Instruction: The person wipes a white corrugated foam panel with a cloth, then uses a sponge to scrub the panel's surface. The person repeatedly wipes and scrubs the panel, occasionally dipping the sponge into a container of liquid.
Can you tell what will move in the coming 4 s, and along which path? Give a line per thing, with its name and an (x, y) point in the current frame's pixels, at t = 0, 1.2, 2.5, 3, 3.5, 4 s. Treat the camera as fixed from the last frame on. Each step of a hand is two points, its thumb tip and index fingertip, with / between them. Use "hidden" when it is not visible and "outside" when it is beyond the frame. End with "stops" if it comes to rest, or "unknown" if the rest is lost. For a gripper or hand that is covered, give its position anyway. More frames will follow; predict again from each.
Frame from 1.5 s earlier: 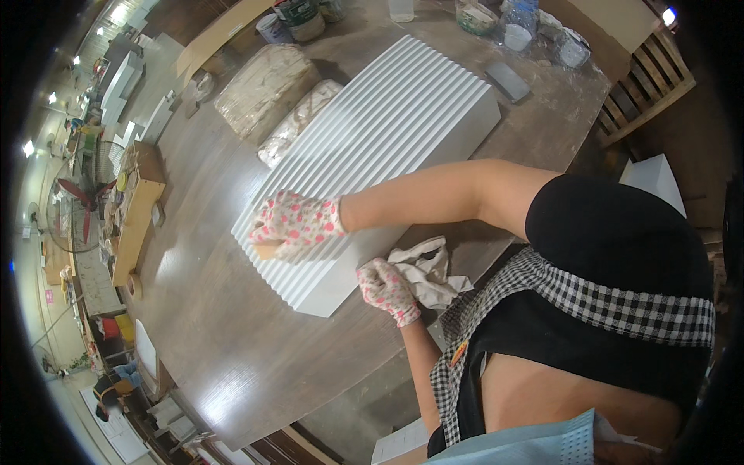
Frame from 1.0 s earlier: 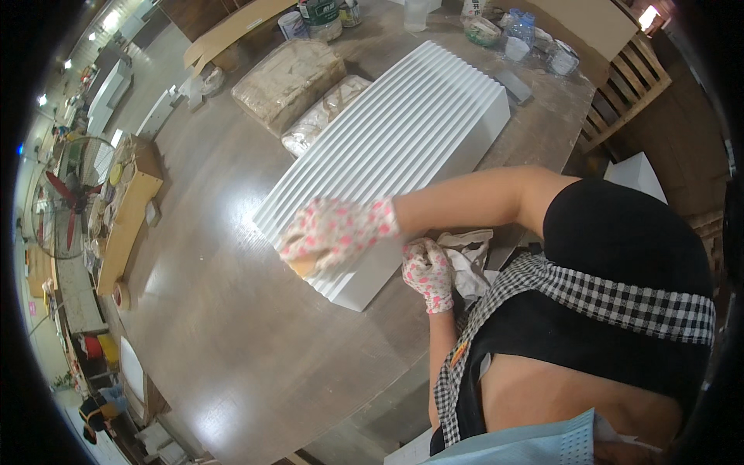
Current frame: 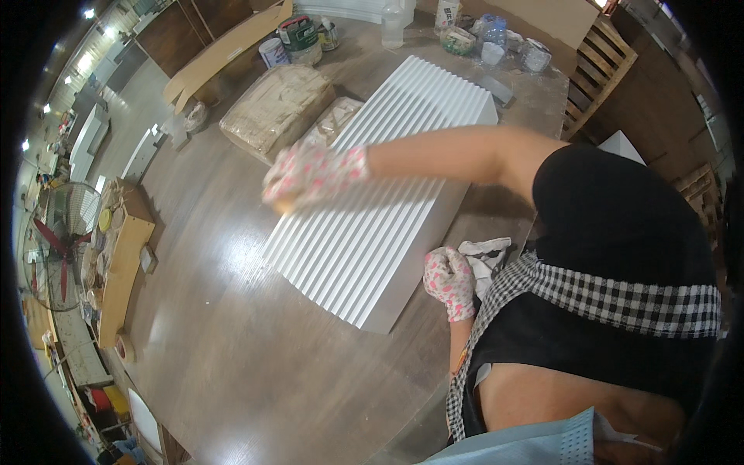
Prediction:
yellow sponge: (284, 205) (430, 49) (424, 49) (466, 62) (481, 41) (456, 32)
off-white cloth: (486, 262) (486, 262) (486, 262) (486, 262) (486, 262) (511, 230)
left hand: (450, 249)/(451, 254) (481, 195)/(485, 202) (476, 199)/(479, 204) (472, 201)/(477, 206) (467, 198)/(474, 206) (484, 206)/(487, 207)
right hand: (294, 210)/(283, 198) (416, 65)/(402, 55) (410, 68)/(399, 62) (452, 75)/(433, 62) (465, 53)/(461, 47) (448, 38)/(445, 24)

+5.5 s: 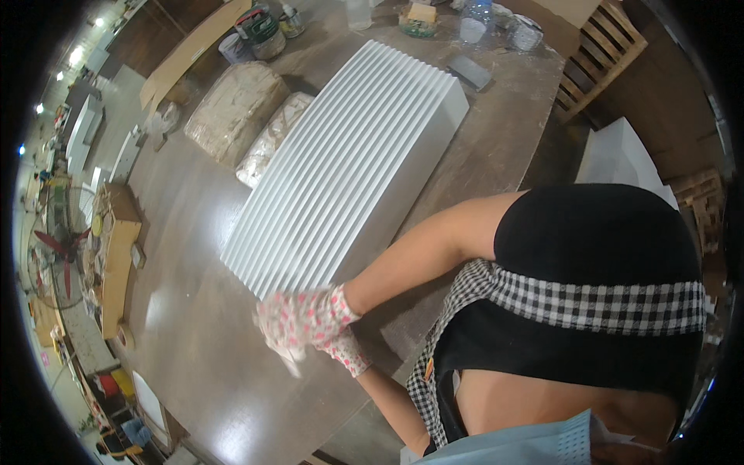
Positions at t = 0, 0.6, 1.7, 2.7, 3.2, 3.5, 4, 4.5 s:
off-white cloth: (279, 341) (241, 317) (249, 201) (269, 291) (287, 253) (288, 350) (387, 105) (331, 215)
left hand: (340, 306)/(302, 310) (323, 317)/(284, 311) (264, 287)/(240, 282) (329, 311)/(291, 307) (332, 305)/(294, 304) (326, 299)/(289, 297) (319, 301)/(279, 300) (316, 308)/(291, 314)
right hand: (297, 335)/(278, 330) (266, 346)/(236, 337) (262, 219)/(249, 209) (288, 296)/(265, 289) (320, 259)/(295, 258) (307, 340)/(286, 339) (401, 120)/(367, 113) (349, 230)/(326, 224)

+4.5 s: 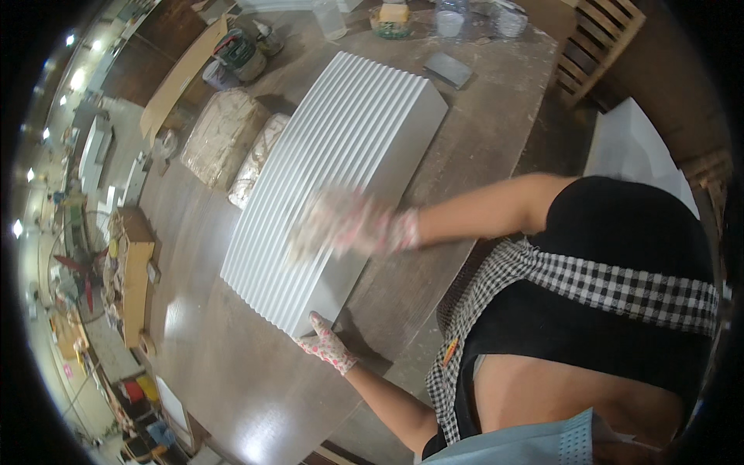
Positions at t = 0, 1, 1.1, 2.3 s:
off-white cloth: (313, 232) (443, 182) (440, 181) (466, 100)
left hand: (314, 314)/(293, 320) (278, 345)/(266, 350) (277, 348)/(265, 352) (316, 348)/(296, 352)
right hand: (332, 245)/(311, 241) (466, 184)/(450, 178) (465, 187)/(451, 183) (483, 131)/(477, 105)

